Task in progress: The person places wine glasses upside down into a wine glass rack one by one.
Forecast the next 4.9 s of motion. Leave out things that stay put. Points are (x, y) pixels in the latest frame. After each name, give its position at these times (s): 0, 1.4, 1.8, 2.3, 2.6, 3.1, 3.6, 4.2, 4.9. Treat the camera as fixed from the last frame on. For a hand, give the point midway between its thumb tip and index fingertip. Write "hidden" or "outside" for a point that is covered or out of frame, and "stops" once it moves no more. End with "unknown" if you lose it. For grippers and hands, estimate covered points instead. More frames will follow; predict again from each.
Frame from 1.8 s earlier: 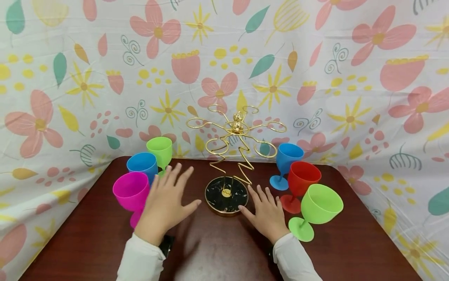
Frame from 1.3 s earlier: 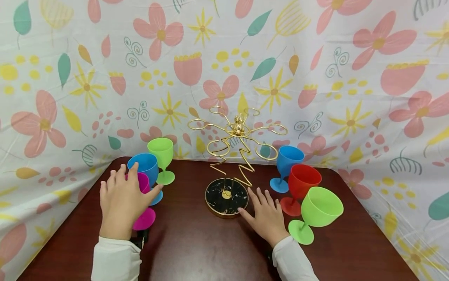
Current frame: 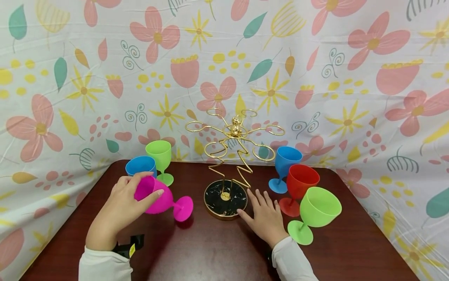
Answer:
magenta plastic wine glass: (159, 199) (199, 206) (199, 203) (201, 204) (202, 204) (204, 204) (206, 205) (207, 211) (202, 207)
left hand: (163, 182) (187, 193) (190, 196) (196, 199) (199, 200) (201, 200) (201, 187) (218, 199) (211, 193)

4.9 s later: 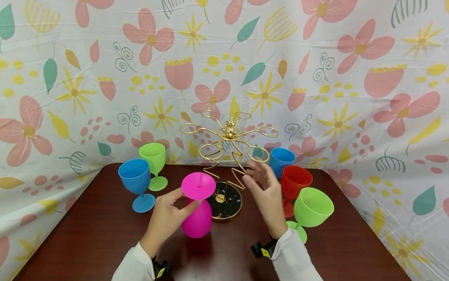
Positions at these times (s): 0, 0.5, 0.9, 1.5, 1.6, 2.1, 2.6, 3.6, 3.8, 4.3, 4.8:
magenta plastic wine glass: (198, 209) (192, 206) (188, 196) (192, 169) (196, 166) (209, 169) (210, 175) (206, 178) stops
left hand: (206, 194) (199, 192) (194, 183) (198, 153) (203, 150) (219, 153) (220, 161) (215, 165) (211, 166) (170, 154) (152, 162)
right hand: (256, 167) (268, 150) stops

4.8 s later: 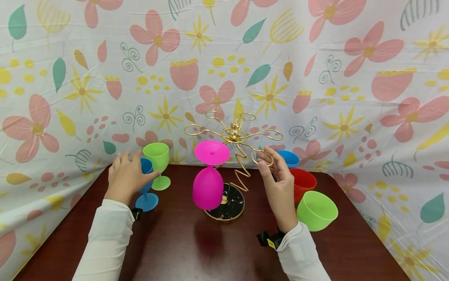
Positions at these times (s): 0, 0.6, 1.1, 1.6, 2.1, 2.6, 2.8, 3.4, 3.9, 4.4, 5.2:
blue plastic wine glass: (144, 181) (144, 181) (146, 181) (146, 185) (158, 201) (168, 212) (175, 216) (195, 226) (209, 225) (217, 227) (221, 225)
left hand: (156, 161) (154, 167) (157, 167) (151, 172) (154, 185) (162, 192) (168, 195) (185, 204) (198, 212) (216, 220) (222, 220)
right hand: (270, 155) (270, 155) (270, 156) (270, 156) (270, 156) (270, 156) (270, 156) (270, 157) (270, 157) (271, 156) (255, 185)

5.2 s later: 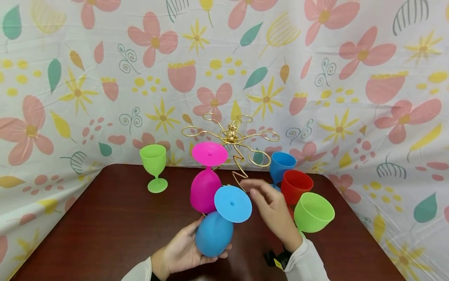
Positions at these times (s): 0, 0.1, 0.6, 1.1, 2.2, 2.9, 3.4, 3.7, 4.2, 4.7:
blue plastic wine glass: (220, 226) (220, 226) (222, 227) (230, 233) (227, 236) (228, 231) (233, 223) (233, 218) (245, 201) (249, 185)
left hand: (221, 222) (220, 222) (223, 221) (224, 227) (239, 221) (242, 212) (247, 206) (247, 201) (256, 184) (257, 165)
right hand: (253, 186) (245, 198) (238, 209) (238, 207) (237, 210) (273, 184) (284, 149) stops

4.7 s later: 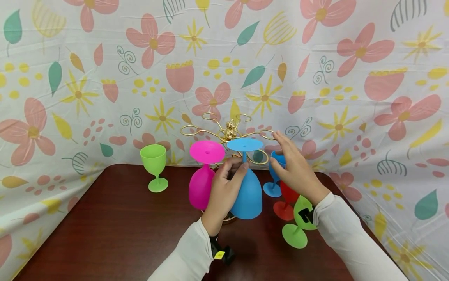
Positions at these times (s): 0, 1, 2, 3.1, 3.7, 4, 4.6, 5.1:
gold wire glass rack with black base: (227, 160) (227, 160) (227, 160) (227, 160) (227, 160) (227, 160) (226, 170) (227, 169)
left hand: (254, 163) (260, 170) (256, 192) (229, 123) (235, 108) (237, 123) stops
right hand: (279, 147) (279, 146) (278, 147) (277, 146) (278, 146) (278, 147) (281, 142) (273, 127)

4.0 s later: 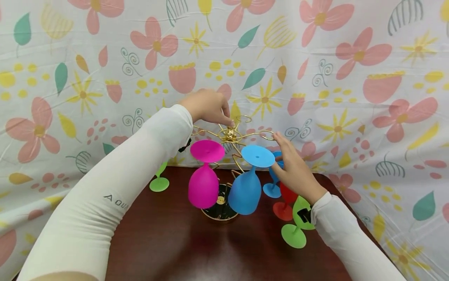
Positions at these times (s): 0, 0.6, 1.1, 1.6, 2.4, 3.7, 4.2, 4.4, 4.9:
right hand: (278, 147) (280, 142) (273, 128) (272, 129) (277, 138) (268, 151) (279, 131) (276, 126) (269, 127)

